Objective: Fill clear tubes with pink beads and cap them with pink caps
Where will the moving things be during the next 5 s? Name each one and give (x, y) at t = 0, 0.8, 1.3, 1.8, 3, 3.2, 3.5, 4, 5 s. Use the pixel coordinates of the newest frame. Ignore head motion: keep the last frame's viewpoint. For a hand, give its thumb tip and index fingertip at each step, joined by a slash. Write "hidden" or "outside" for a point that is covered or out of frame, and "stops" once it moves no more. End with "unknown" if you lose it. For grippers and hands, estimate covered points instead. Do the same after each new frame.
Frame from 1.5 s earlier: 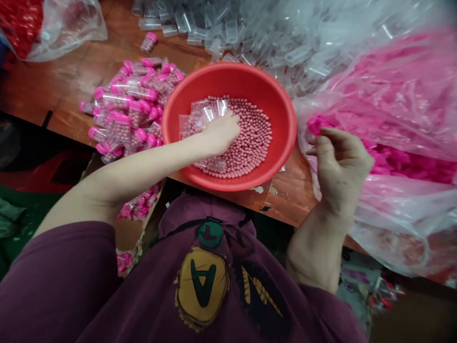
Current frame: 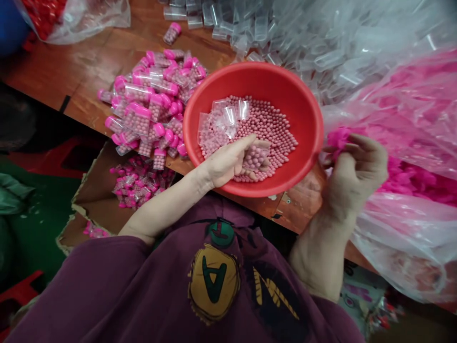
pink cap: (341, 141) (273, 140) (266, 146) (264, 146) (261, 147) stops
pink cap: hidden hidden hidden hidden hidden hidden hidden (284, 156) (266, 147)
left hand: (259, 136)/(272, 143) (261, 142)/(266, 146) (266, 153)/(273, 153) (268, 151)/(272, 149) (261, 150)/(265, 151) (262, 149)/(263, 148) (264, 146)/(263, 146) (271, 154)/(268, 154) (264, 153)/(268, 152)
right hand: (335, 156)/(345, 135) (273, 149)/(274, 135) (271, 150)/(264, 143) (269, 153)/(261, 145) (269, 159)/(259, 144) (269, 163)/(258, 143) (266, 163)/(256, 143) (268, 158)/(280, 133) (250, 165)/(263, 140)

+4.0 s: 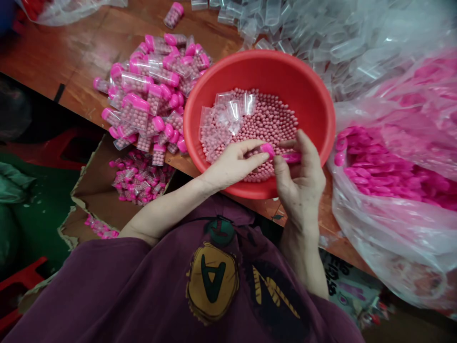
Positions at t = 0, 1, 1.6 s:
pink cap: (291, 157) (272, 146) (273, 152)
right hand: (274, 159)/(289, 132) (253, 165)/(269, 138) (249, 167)/(272, 142)

